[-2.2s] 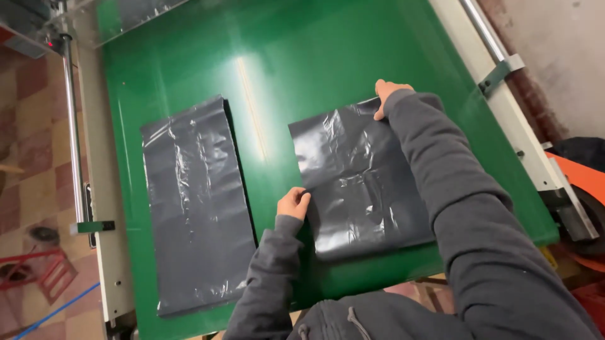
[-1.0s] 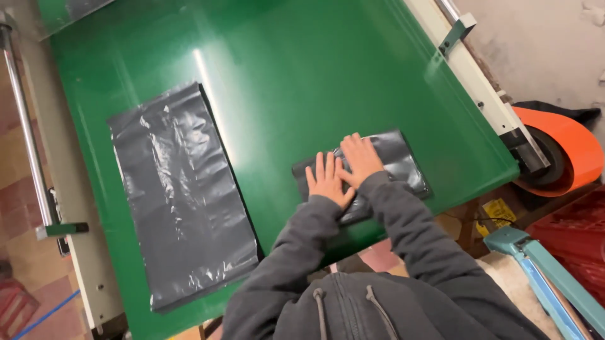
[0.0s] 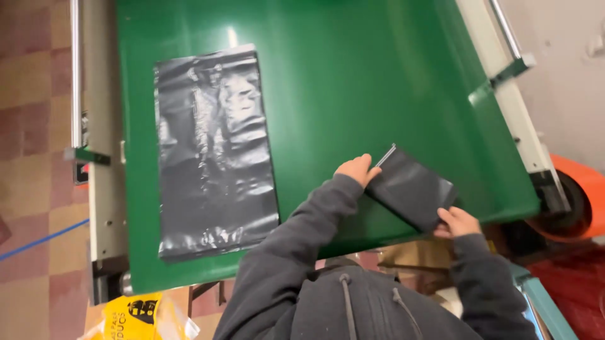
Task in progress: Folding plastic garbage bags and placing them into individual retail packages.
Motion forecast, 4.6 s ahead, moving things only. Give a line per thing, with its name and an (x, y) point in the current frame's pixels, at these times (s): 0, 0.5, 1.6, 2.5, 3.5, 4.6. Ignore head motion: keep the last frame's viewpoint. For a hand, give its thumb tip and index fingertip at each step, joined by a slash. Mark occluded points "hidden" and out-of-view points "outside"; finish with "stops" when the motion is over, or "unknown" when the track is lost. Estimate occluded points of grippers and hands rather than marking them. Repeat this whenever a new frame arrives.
black garbage bag bundle: (409, 189) (422, 184) stops
black garbage bag bundle: (216, 151) (213, 149) (244, 140) (252, 176) (253, 176) (272, 202)
left hand: (380, 171)/(366, 167) (263, 248)/(243, 215) (197, 146)/(194, 148) (197, 167)/(196, 164) (233, 224)/(227, 212) (231, 202)/(218, 197)
right hand: (441, 210)/(444, 214) (282, 198)/(283, 206) (240, 130)/(240, 119) (275, 162)/(260, 157) (254, 203)/(249, 176) (267, 191)/(276, 173)

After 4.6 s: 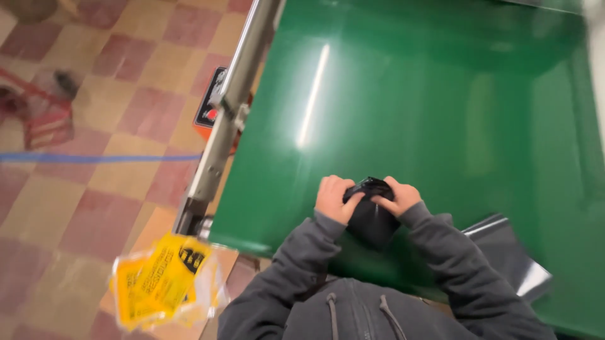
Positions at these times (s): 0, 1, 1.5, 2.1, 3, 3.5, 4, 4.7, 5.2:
black garbage bag bundle: (372, 210) (369, 215) (392, 245) (383, 260) (380, 254) (359, 261) (351, 245) hidden hidden
yellow printed retail package: (173, 273) (179, 274) (309, 181) (332, 176) (333, 174) (345, 183) (340, 182) (310, 183) (326, 200)
left hand: (359, 194)/(351, 185) (190, 255)/(189, 259) (320, 195)/(316, 191) (348, 221)/(344, 210) (352, 212)/(349, 205) (361, 225)/(358, 216) (313, 223)/(309, 219) (212, 263)/(208, 266) (192, 273)/(188, 275)
right hand: (372, 198)/(383, 186) (375, 204)/(385, 203) (415, 238)/(414, 231) (407, 256)/(403, 246) (401, 254)/(402, 249) (368, 232)/(374, 227) (373, 213)/(374, 219) (363, 180)/(359, 186) unknown

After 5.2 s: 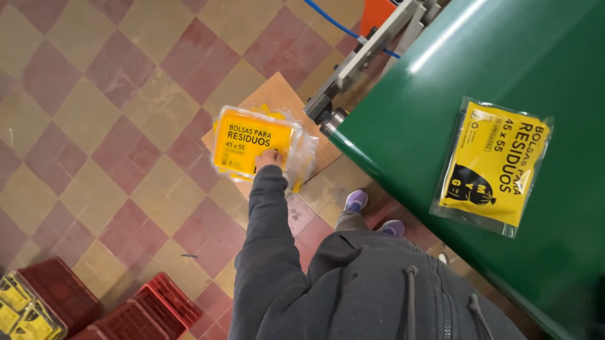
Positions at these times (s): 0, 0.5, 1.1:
yellow printed retail package: (255, 144) (260, 143) outside
left hand: (282, 154)/(278, 153) (278, 142)/(277, 138) (582, 272)/(585, 260)

